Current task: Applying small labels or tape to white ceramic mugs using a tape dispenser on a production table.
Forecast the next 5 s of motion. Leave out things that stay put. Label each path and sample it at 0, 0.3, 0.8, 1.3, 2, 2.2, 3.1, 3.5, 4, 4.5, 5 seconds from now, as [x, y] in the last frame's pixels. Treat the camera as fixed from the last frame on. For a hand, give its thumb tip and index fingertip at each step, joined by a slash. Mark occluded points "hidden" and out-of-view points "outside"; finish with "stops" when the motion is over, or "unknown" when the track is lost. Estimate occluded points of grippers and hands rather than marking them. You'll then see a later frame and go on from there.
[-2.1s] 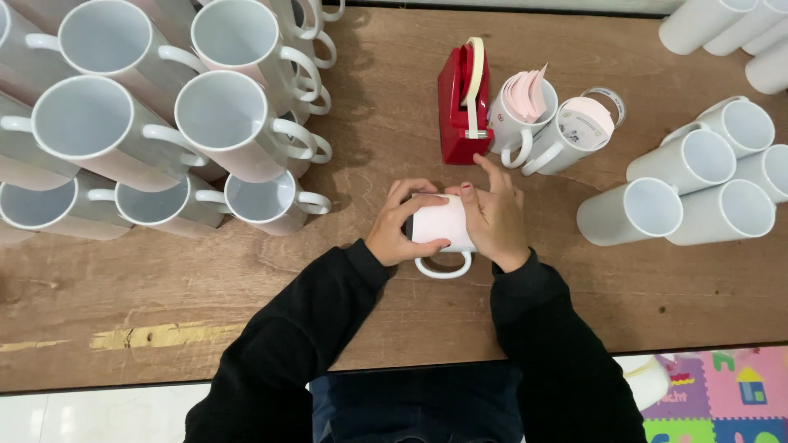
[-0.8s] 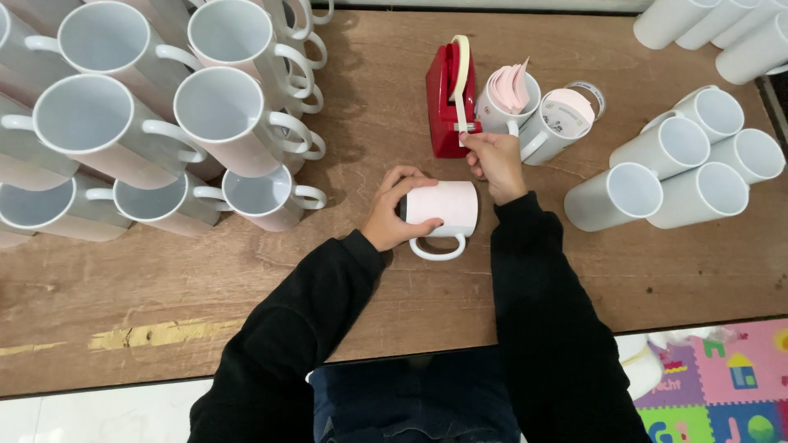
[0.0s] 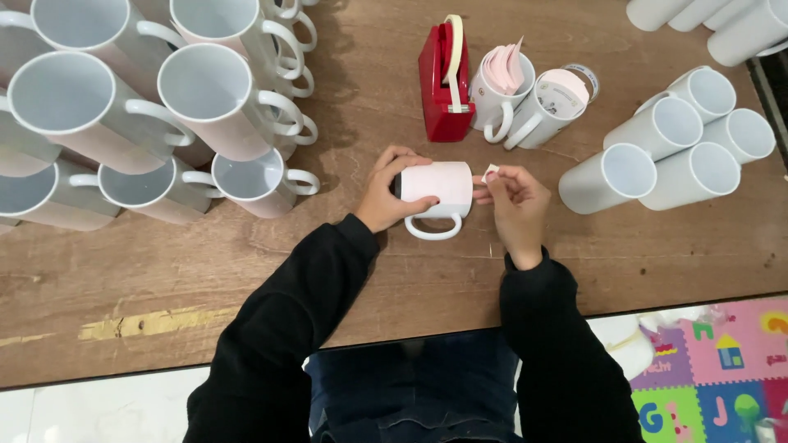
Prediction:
small piece of tape: [490, 174] [477, 186] [445, 200] [464, 181] [460, 143] [475, 144] [481, 185] [489, 186] [488, 184] [444, 201] hidden
left hand: [438, 201]/[429, 162] [438, 200]/[427, 162] [437, 200]/[428, 162] [437, 202]/[429, 162] [437, 201]/[422, 151] [438, 201]/[422, 152] [438, 199]/[422, 151] [439, 199]/[420, 150] [439, 199]/[414, 151] stops
right hand: [490, 175]/[485, 174] [479, 186]/[478, 186] [450, 211]/[449, 200] [463, 180]/[461, 183] [461, 161]/[459, 143] [472, 162]/[470, 142] [480, 185]/[487, 177] [489, 186]/[516, 171] [487, 184]/[513, 167] [448, 197]/[468, 178] [436, 188]/[457, 164]

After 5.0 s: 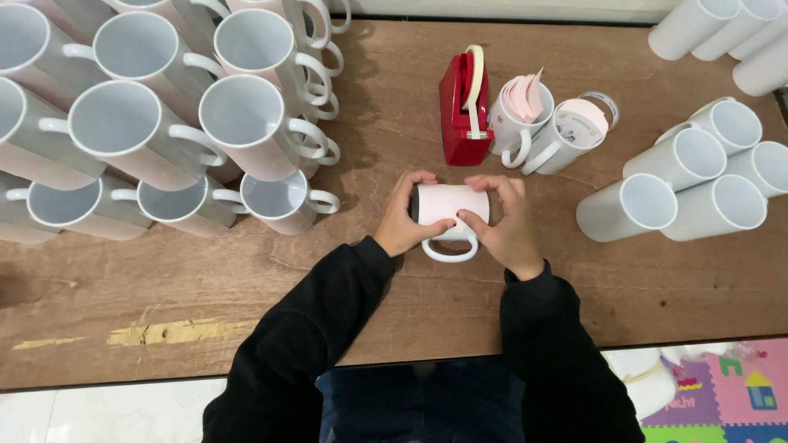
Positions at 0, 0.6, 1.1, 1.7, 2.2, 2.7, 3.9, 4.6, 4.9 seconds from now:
white ceramic mug with pink paper: [452, 210] [454, 211] [450, 215] [451, 211] [454, 205] [429, 129] [375, 2] stops
left hand: [453, 226]/[431, 178] [453, 225]/[433, 179] [453, 233]/[434, 185] [454, 227]/[433, 181] [455, 206]/[427, 168] [384, 144]/[379, 132] [404, 37]/[385, 31] [409, 56]/[387, 37] [524, 52]/[524, 23]
right hand: [453, 215]/[474, 192] [454, 234]/[480, 194] [456, 245]/[447, 163] [457, 223]/[455, 170] [432, 244]/[443, 234] [473, 134]/[468, 147] outside [421, 4]/outside [562, 4]/outside

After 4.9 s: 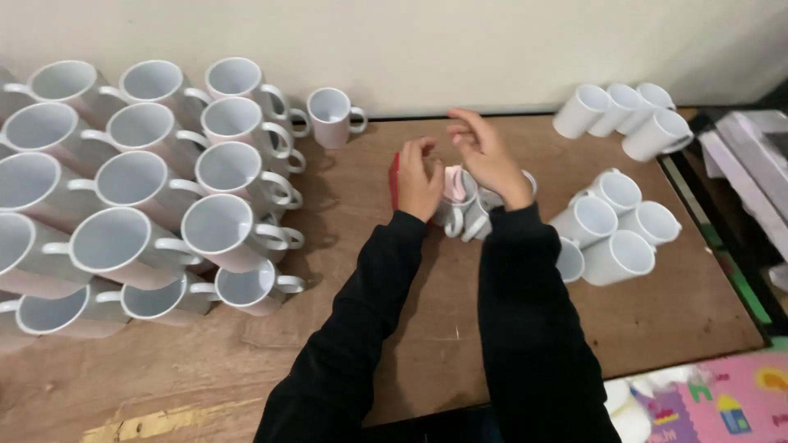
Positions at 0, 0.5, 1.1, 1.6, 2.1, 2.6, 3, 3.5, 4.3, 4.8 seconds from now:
white ceramic mug: [565, 260] [549, 262] [466, 277] [402, 281] [403, 282] [405, 281] [400, 275] [404, 279] stops
pink transfer paper label: hidden hidden hidden hidden [453, 184] [452, 263] [397, 281] [403, 281] [404, 289] [404, 288]
left hand: [437, 163]/[434, 145] [539, 291]/[560, 276] [456, 306]/[455, 291] [404, 294]/[400, 284] [402, 297]/[398, 286] [376, 271]/[390, 268] [396, 278]/[396, 269] [397, 286]/[400, 284] [405, 309]/[397, 267] [404, 311]/[399, 272]
right hand: [454, 136]/[446, 110] [577, 291]/[580, 278] [460, 315]/[488, 260] [402, 310]/[416, 261] [460, 194]/[457, 191] [455, 250]/[461, 235] [384, 274]/[383, 254] [415, 295]/[417, 262] [417, 302]/[420, 268] [434, 278]/[427, 255]

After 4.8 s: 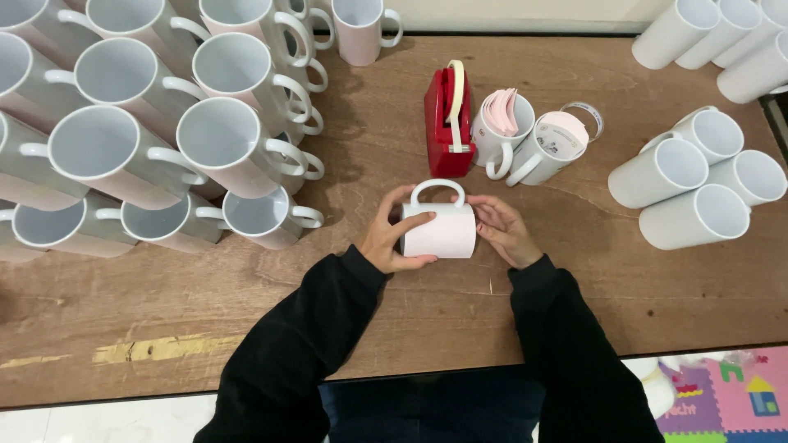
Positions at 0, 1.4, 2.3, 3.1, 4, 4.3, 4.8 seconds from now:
pink transfer paper label: [438, 233] [437, 235] [436, 234] [435, 239] [435, 236] [435, 236] [439, 213]
small piece of tape: hidden hidden [460, 163] [440, 218] hidden hidden hidden
left hand: [437, 258]/[434, 213] [433, 260]/[432, 217] [433, 257]/[432, 215] [433, 261]/[429, 218] [433, 259]/[428, 214] [434, 259]/[429, 213] [434, 234]/[400, 175]
right hand: [474, 225]/[467, 197] [473, 156]/[469, 146] [459, 157]/[459, 159] [441, 224]/[444, 215] [434, 209]/[473, 176] [433, 216]/[469, 181] [442, 245]/[455, 192]

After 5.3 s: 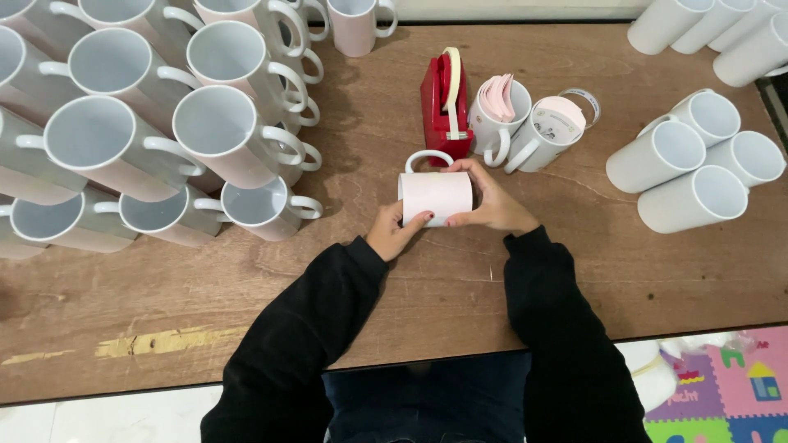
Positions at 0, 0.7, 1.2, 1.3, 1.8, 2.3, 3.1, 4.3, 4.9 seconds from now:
pink transfer paper label: [437, 194] [434, 197] [436, 196] [437, 195] [435, 197] [433, 197] [433, 195] [421, 198] [437, 215]
small piece of tape: hidden [453, 130] [459, 146] [463, 150] [446, 225] [433, 222] hidden hidden hidden
left hand: [430, 215]/[422, 222] [427, 217]/[420, 223] [427, 216]/[418, 224] [428, 215]/[418, 223] [428, 216]/[420, 223] [427, 217]/[420, 223] [427, 216]/[420, 222] [424, 219]/[419, 224] [432, 245]/[424, 235]
right hand: [443, 226]/[447, 171] [456, 133]/[454, 132] [460, 149]/[457, 149] [463, 152]/[464, 153] [446, 226]/[449, 216] [439, 218]/[456, 220] [433, 210]/[454, 172] [431, 231]/[402, 141] [462, 252]/[465, 177]

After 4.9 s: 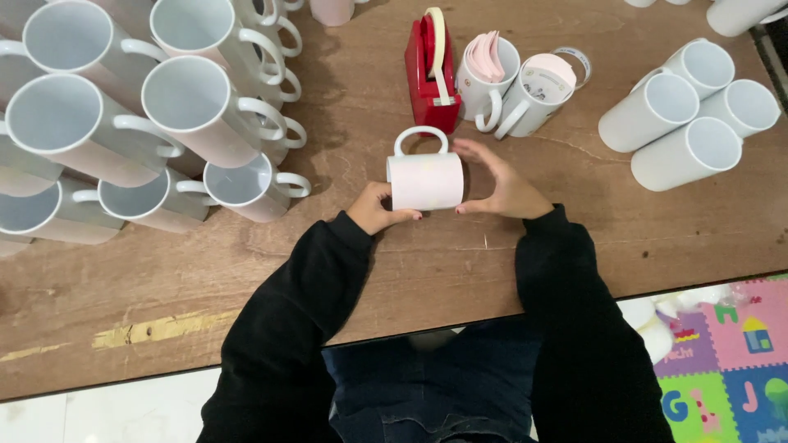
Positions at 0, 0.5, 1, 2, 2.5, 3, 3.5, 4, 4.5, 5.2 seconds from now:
printed pink transfer paper label: hidden hidden hidden [552, 73] [565, 62] [593, 57] [431, 173] [438, 173] stops
left hand: [423, 215]/[415, 205] [394, 175]/[407, 163] [418, 194]/[422, 190] [429, 211]/[432, 202] [431, 206]/[429, 201] [429, 209]/[428, 202] [415, 187]/[425, 196] [417, 183]/[390, 163] [448, 187]/[440, 154] [450, 188]/[441, 155]
right hand: [454, 219]/[454, 141] [456, 216]/[451, 149] [462, 222]/[460, 143] [557, 89]/[572, 71] [591, 60]/[586, 54] [607, 65]/[612, 69] [421, 203]/[418, 186] [446, 184]/[445, 155] [490, 161]/[474, 142] [479, 165]/[479, 148]

